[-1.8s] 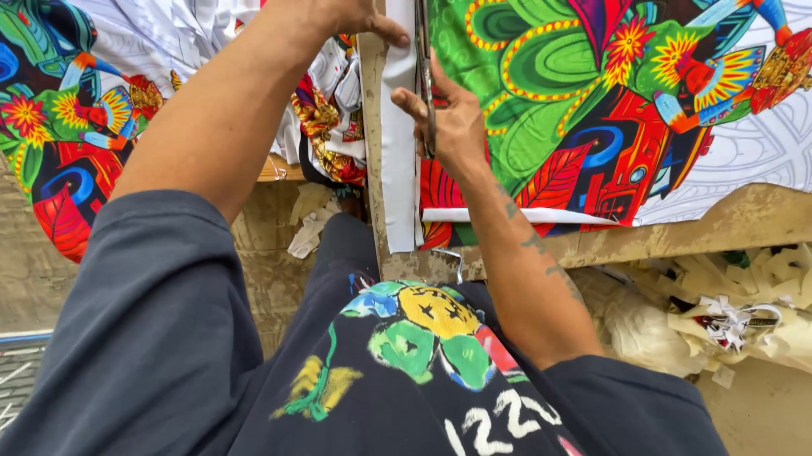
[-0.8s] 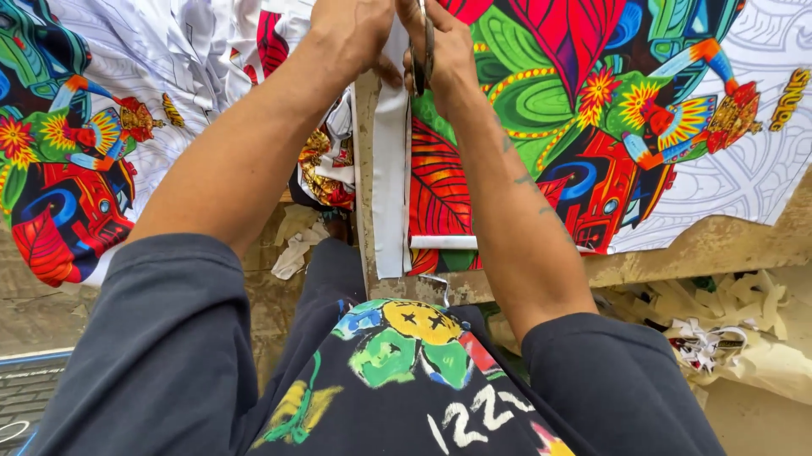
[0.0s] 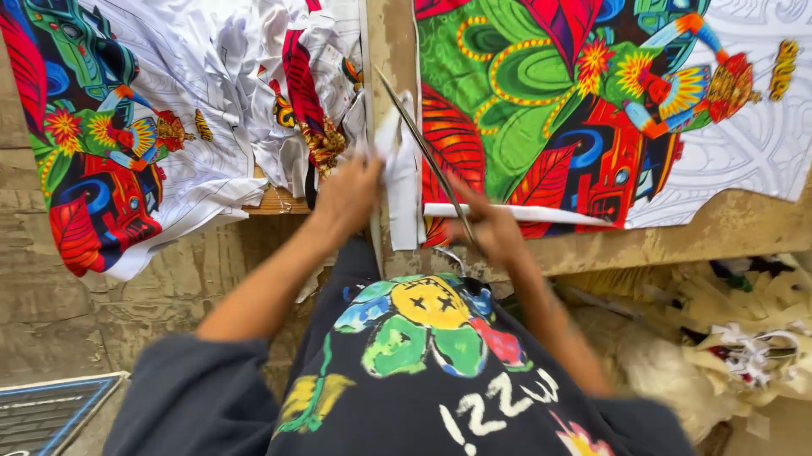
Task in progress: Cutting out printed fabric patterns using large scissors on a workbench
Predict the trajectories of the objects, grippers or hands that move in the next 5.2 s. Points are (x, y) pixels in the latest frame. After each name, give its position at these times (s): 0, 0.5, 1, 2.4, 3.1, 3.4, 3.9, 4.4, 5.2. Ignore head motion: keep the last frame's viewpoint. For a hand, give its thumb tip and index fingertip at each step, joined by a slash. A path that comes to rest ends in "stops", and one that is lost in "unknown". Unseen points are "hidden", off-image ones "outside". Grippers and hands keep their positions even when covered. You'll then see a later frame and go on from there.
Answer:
large metal scissors: (434, 165) (578, 312) (655, 312) (780, 300) (774, 238) (767, 233) (780, 217) (791, 194) outside
colorful printed shirt panel: (596, 89) (596, 89) (596, 89) (688, 137) (710, 177) (716, 174) (727, 167) (742, 155) (761, 146)
wide white fabric strip: (401, 171) (399, 196) (403, 253) hidden hidden hidden hidden hidden hidden
left hand: (376, 176)/(378, 164) (401, 251)/(402, 225) (396, 260)/(406, 234) (771, 194)/(793, 185) (775, 200)/(796, 183) (770, 202)/(790, 183) (773, 200)/(792, 182) (776, 198)/(791, 181) (785, 195)/(797, 180)
right hand: (448, 216)/(458, 170) (550, 337)/(580, 319) (633, 339)/(656, 317) (781, 331)/(775, 310) (781, 268)/(767, 244) (761, 268)/(770, 243) (785, 244)/(771, 223) (790, 222)/(782, 202) outside

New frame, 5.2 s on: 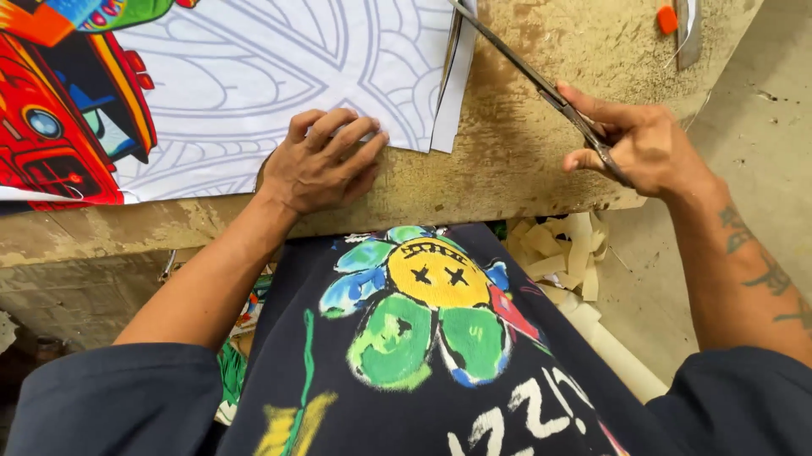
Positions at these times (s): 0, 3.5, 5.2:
large metal scissors: (556, 99) (387, 5) outside
right hand: (568, 169)/(565, 95) (336, 63)/(402, 6) outside

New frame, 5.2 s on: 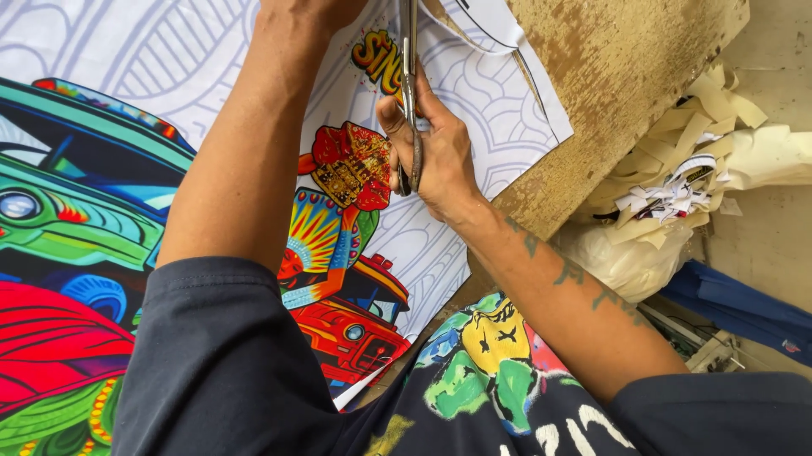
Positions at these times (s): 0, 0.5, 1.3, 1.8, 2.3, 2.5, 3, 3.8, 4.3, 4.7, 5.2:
large metal scissors: (409, 82) (531, 44) outside outside outside outside outside (604, 58) outside outside outside
colorful printed shirt panel: hidden hidden (311, 233) (316, 236) (310, 235) (309, 236) (310, 240) (327, 262) (360, 250) (397, 243) (398, 231)
white fabric strip marked XL: (482, 15) (482, 15) (482, 15) (482, 15) (482, 15) (482, 15) (482, 15) (530, 38) outside outside outside
right hand: (383, 102)/(407, 54) (538, 95)/(530, 31) (507, 18)/outside (505, 3)/outside outside outside outside (622, 125)/(626, 34) outside outside outside

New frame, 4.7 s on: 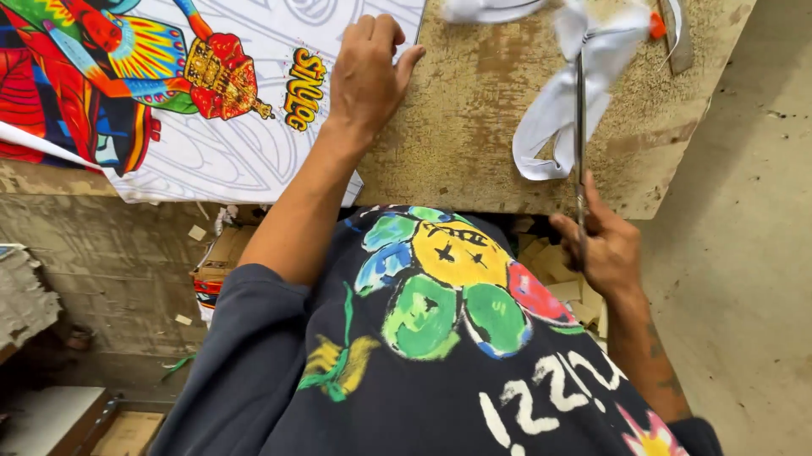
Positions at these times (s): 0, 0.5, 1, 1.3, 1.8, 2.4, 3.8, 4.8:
large metal scissors: (580, 171) (573, 180) (599, 64) outside outside outside outside outside
colorful printed shirt panel: (140, 70) (121, 49) (123, 24) (151, 36) (239, 65) (237, 65) (179, 45) (147, 30)
white fabric strip marked XL: (558, 89) (589, 77) stops
left hand: (419, 50)/(395, 45) (390, 27)/(384, 43) (383, 1)/outside (399, 15)/outside (395, 2)/outside outside (386, 0)/outside (383, 3)/outside
right hand: (553, 224)/(585, 174) (562, 246)/(589, 190) (621, 146)/(617, 68) outside outside outside outside (531, 1)/outside

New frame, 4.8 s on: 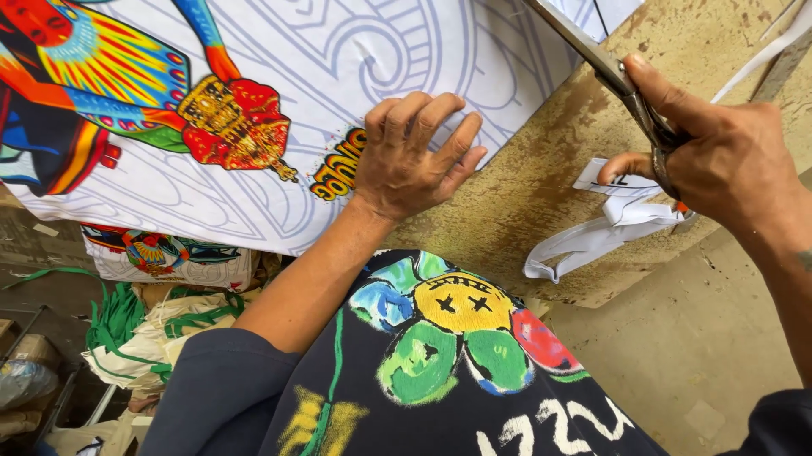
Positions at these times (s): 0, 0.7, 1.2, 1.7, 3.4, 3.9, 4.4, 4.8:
large metal scissors: (615, 79) (555, 105) (511, 105) (481, 101) (381, 39) outside (572, 84) (597, 41)
colorful printed shirt panel: (165, 95) (90, 41) outside outside outside outside outside outside
left hand: (482, 141)/(473, 117) (467, 136)/(463, 90) unknown
right hand: (608, 172)/(632, 61) (531, 207)/(569, 95) (475, 194)/(533, 101) (434, 188)/(494, 105) (294, 101)/(406, 32) (267, 28)/outside (502, 109)/(619, 86) (586, 148)/(615, 38)

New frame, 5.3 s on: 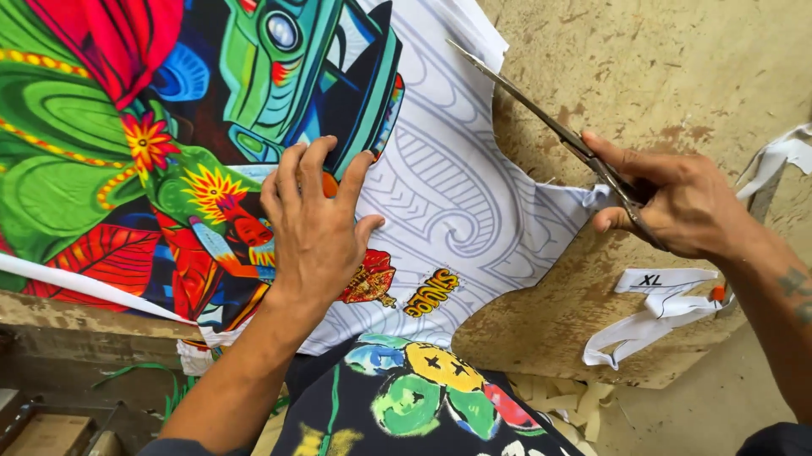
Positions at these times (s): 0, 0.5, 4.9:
large metal scissors: (577, 146) (580, 142) outside
right hand: (612, 229)/(592, 141) (602, 209)/(580, 131) (325, 2)/outside

